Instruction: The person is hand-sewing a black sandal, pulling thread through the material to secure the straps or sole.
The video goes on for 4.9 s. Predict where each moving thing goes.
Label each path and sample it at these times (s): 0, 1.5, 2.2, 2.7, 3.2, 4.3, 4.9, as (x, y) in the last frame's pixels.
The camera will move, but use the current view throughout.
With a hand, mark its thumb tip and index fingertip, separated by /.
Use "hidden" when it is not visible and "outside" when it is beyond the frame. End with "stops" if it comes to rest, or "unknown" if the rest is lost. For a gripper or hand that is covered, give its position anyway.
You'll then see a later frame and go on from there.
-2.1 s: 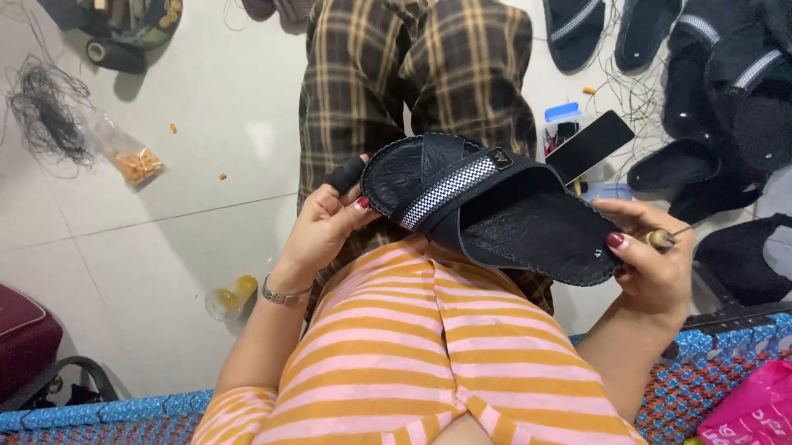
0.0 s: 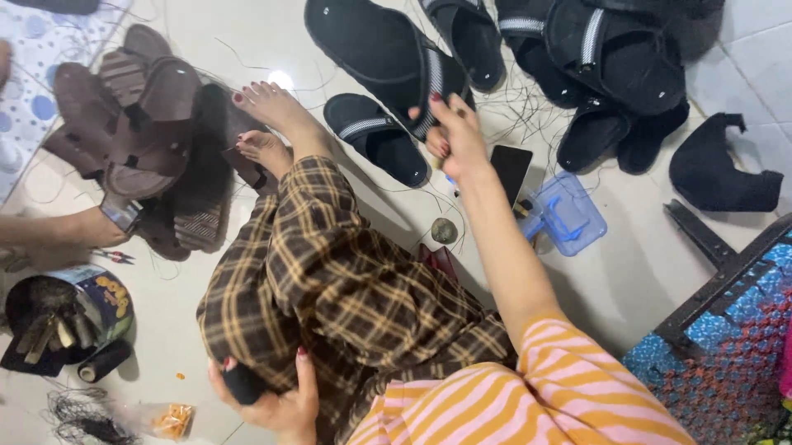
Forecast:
black sandal with checkered strap: (386, 59) (330, 338) (329, 374) (329, 374) (330, 371) (410, 321) (357, 362)
wooden-handled sewing awl: (441, 146) (430, 355) (704, 273) (470, 389) (445, 373) hidden (391, 345)
left hand: (305, 352)/(233, 358) (343, 390)/(341, 400) outside/(308, 414) outside (365, 385)/(358, 377) outside outside
right hand: (433, 93)/(452, 114) (409, 375)/(388, 355) (653, 242)/(652, 242) (449, 392)/(423, 377) (413, 377)/(402, 363) (450, 313)/(443, 264) (389, 338)/(364, 300)

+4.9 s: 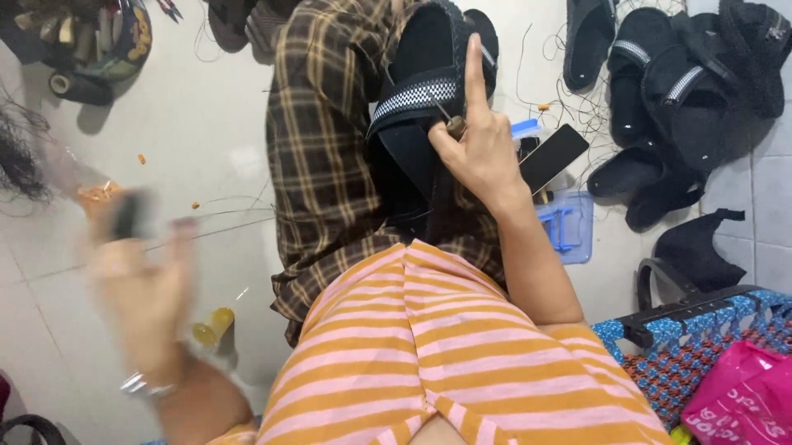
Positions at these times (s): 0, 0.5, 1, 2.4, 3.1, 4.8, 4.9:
black sandal with checkered strap: (421, 117) (411, 140) (397, 139) (398, 136) (392, 146) hidden (388, 140)
wooden-handled sewing awl: (454, 125) (435, 147) (431, 146) (447, 212) (438, 221) (464, 210) (464, 210)
black sewing thread: (229, 213) (263, 172) hidden hidden (248, 198) hidden hidden
left hand: (184, 233)/(141, 203) (328, 238)/(331, 210) unknown
right hand: (447, 129)/(482, 43) (431, 145)/(457, 66) (416, 148)/(428, 85) (468, 227)/(426, 208) (457, 231)/(427, 210) unknown

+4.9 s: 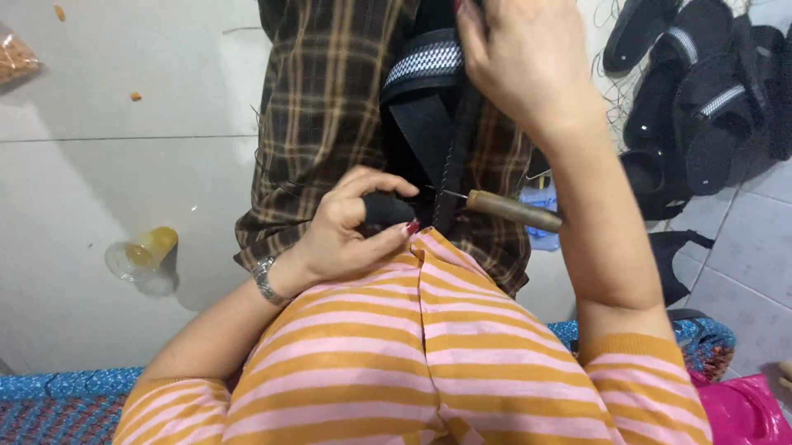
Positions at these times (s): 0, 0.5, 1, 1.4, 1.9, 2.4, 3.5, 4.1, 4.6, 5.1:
wooden-handled sewing awl: (502, 206) (455, 201) (513, 240) (520, 224) (524, 230) (510, 233) (498, 222) (487, 220) (484, 224) (496, 237)
black sewing thread: hidden (416, 201) (465, 227) (457, 217) (458, 228) (456, 221) (456, 210) (451, 211) (445, 212) (437, 213)
left hand: (403, 232)/(407, 208) (402, 210)/(398, 193) (413, 225)/(418, 203) (426, 205)/(424, 192) (428, 207)/(429, 193) (429, 209)/(429, 191) (438, 206)/(436, 190) (435, 207)/(435, 191) (426, 209)/(431, 192) (400, 216)/(401, 181)
right hand: (465, 2)/(477, 5) (466, 211)/(449, 194) (529, 253)/(505, 217) (474, 247)/(478, 241) (480, 249)/(480, 240) (477, 242)/(475, 245) (477, 237)/(468, 238) (461, 236)/(459, 235) (460, 237)/(460, 237) (451, 245)/(445, 237)

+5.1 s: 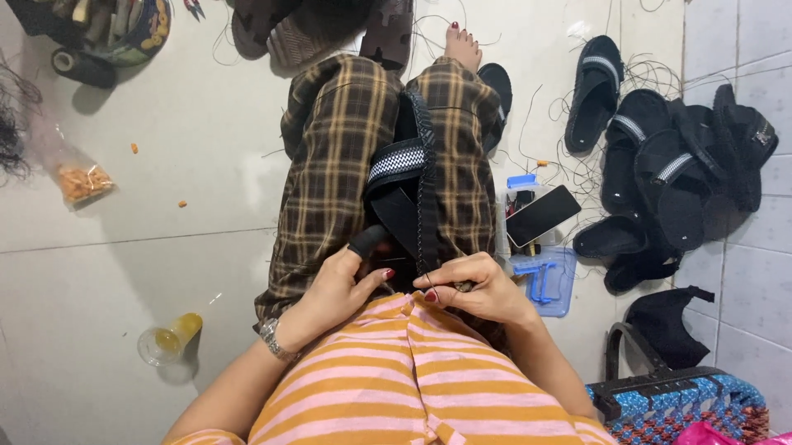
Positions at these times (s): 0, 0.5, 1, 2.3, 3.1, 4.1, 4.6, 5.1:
black sandal with checkered strap: (403, 179) (403, 179) (403, 179) (403, 179) (401, 183) (375, 179) (412, 179) (415, 184)
wooden-handled sewing awl: (463, 286) hidden hidden (463, 238) (525, 253) (471, 220) (477, 264) (474, 264)
black sewing thread: (418, 272) (386, 249) (363, 251) (339, 258) hidden hidden hidden (265, 185)
left hand: (386, 276)/(385, 247) (338, 239)/(322, 217) (293, 231)/(289, 239) (282, 259)/(267, 283) (363, 206)/(379, 192) (362, 184)/(370, 171) (392, 223)/(405, 206) (405, 230)/(415, 226)
right hand: (428, 296)/(421, 289) (513, 260)/(507, 241) unknown

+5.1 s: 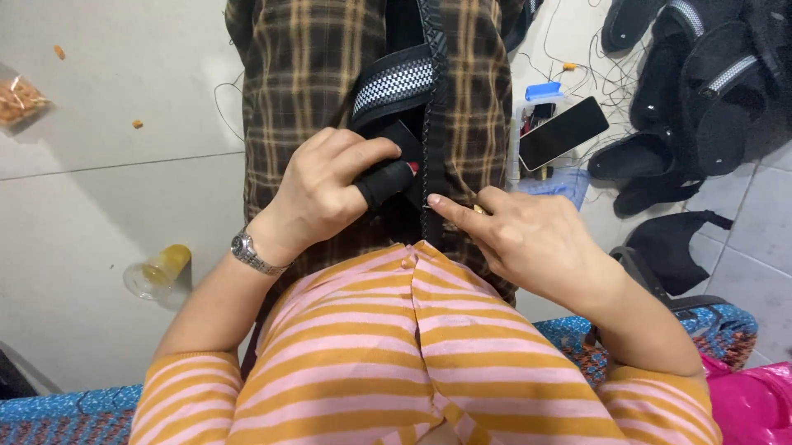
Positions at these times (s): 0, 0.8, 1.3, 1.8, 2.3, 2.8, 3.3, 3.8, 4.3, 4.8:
wooden-handled sewing awl: (478, 211) (444, 219) (439, 209) (498, 242) (499, 257) (730, 212) (526, 198) (477, 214) (476, 210) (475, 207)
black sewing thread: (223, 105) (223, 105) (401, 211) (391, 211) (399, 213) (369, 205) (403, 225) (401, 233) hidden hidden
left hand: (391, 173)/(402, 169) (377, 191)/(376, 180) (382, 234)/(392, 219) (365, 222)/(370, 202) (367, 221)/(368, 198) (241, 193)/(237, 184) (372, 241)/(343, 246) (354, 257)/(311, 269) (203, 150)/(182, 127) (380, 173)/(379, 156)
right hand: (478, 230)/(437, 196) (452, 227)/(430, 203) (447, 223)/(444, 208) (509, 256)/(502, 236) (481, 256)/(468, 253) (754, 155)/(746, 156) (513, 202)/(511, 173) (444, 205)/(443, 209) (498, 218)/(473, 179) (479, 226)/(438, 193)

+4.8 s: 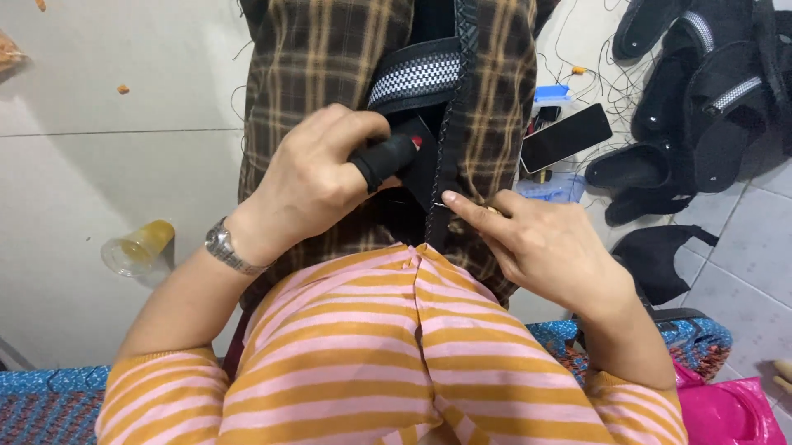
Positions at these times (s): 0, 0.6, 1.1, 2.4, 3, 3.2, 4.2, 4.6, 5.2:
wooden-handled sewing awl: (490, 211) (476, 210) (474, 216) (456, 213) (477, 230) (536, 263) (513, 248) (505, 243) (500, 214)
black sewing thread: hidden (198, 129) (198, 129) (377, 236) (423, 221) (401, 211) (364, 185) (432, 231) (422, 226)
left hand: (397, 166)/(400, 147) (445, 177)/(443, 162) (450, 191)/(412, 174) (338, 279)/(343, 269) (398, 232)/(403, 216) (371, 217)/(378, 196) (229, 173)/(209, 162) (376, 278)/(354, 270) (360, 270)/(314, 286)
right hand: (491, 231)/(453, 192) (489, 237)/(459, 206) (485, 234)/(454, 210) (457, 216)/(455, 211) (489, 244)/(451, 220) (505, 270)/(498, 224) unknown

